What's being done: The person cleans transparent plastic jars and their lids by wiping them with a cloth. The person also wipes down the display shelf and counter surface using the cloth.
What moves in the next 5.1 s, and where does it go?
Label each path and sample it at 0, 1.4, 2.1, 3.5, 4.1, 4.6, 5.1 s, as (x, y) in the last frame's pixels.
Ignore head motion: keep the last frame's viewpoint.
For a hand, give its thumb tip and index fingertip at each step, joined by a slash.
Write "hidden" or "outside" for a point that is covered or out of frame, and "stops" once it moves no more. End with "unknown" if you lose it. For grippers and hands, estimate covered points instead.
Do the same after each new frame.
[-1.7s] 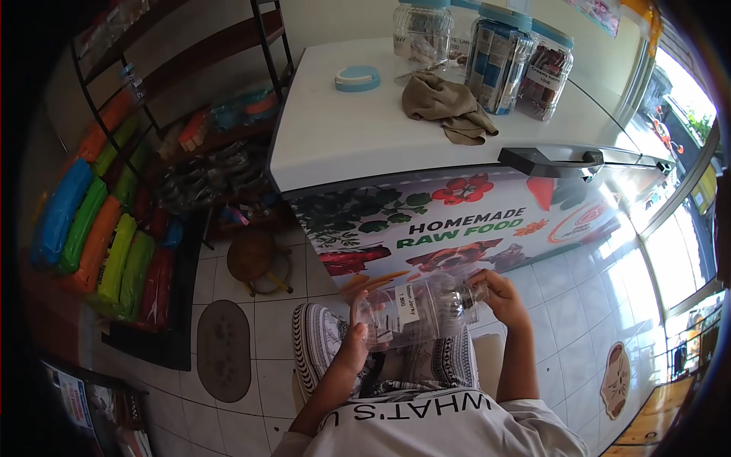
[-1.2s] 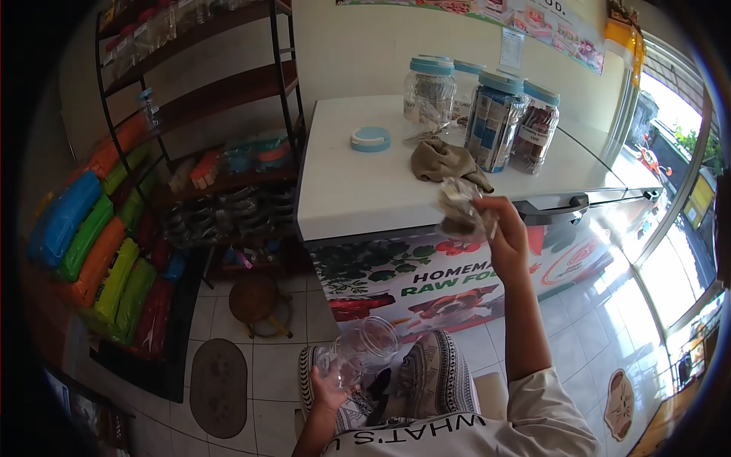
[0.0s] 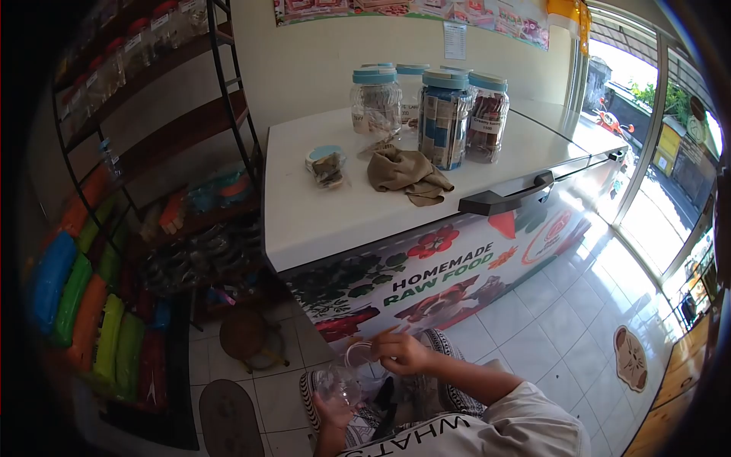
clear plastic jar with white label: (346, 377) (411, 392) (404, 382) (387, 358) (372, 351) stops
olive-brown cloth: (407, 174) (407, 174) (407, 174) (407, 174) (407, 174) (383, 170) (451, 195)
bunch of small white sachets: hidden hidden hidden (391, 197) (345, 181) (359, 193) (359, 193)
left hand: (313, 391)/(337, 376) (380, 385)/(391, 381) (364, 377)/(378, 367) (338, 360)/(361, 345) (325, 358)/(349, 342) stops
right hand: (385, 355)/(377, 356) (404, 411)/(389, 394) (386, 397)/(372, 380) (397, 208)/(388, 196) (338, 193)/(345, 174) (391, 165)/(400, 155) (467, 204)/(460, 192)

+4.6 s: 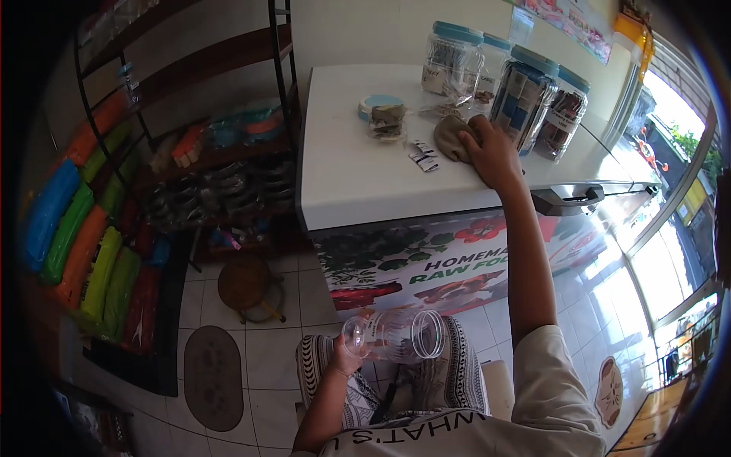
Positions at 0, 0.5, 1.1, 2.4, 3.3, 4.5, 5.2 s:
clear plastic jar with white label: (394, 335) (395, 332) (406, 370) (433, 392) (436, 377) (423, 377) (415, 376)
olive-brown cloth: (455, 137) (528, 186) (439, 365) (417, 384) (417, 370) (428, 378) (427, 381)
left hand: (340, 335)/(366, 317) (344, 336)/(368, 317) (374, 366)/(384, 351) (401, 388)/(404, 352) (398, 369)/(402, 345) (393, 371)/(395, 346) (383, 375)/(386, 343)
right hand: (465, 133)/(473, 126) (542, 201)/(536, 185) (440, 376)/(439, 364) (417, 407)/(409, 379) (428, 386)/(422, 360) (412, 392)/(404, 380) (416, 387)/(409, 378)

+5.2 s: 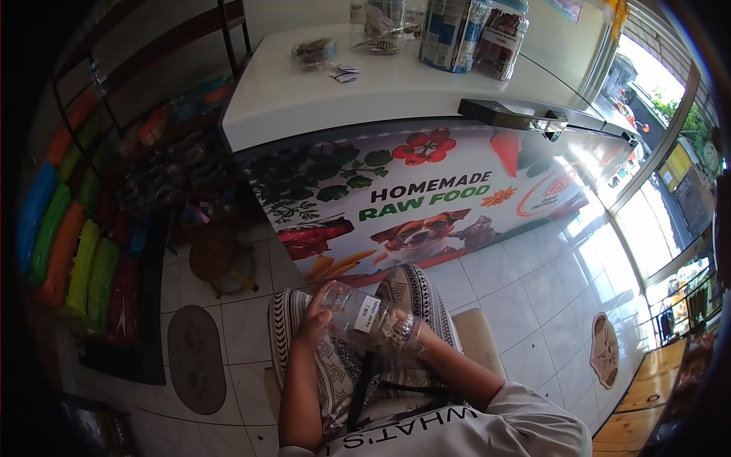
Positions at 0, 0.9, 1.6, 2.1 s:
clear plastic jar with white label: (370, 319) (367, 303) (348, 294) (334, 292)
olive-brown cloth: (388, 328) (350, 283) (331, 282) (322, 280)
left hand: (330, 316)/(338, 284) (337, 299)/(347, 286) (315, 302)/(336, 285) (298, 290)/(321, 272)
right hand: (374, 334)/(367, 324) (344, 311)/(340, 288) (333, 307)/(335, 281) (347, 316)/(331, 293)

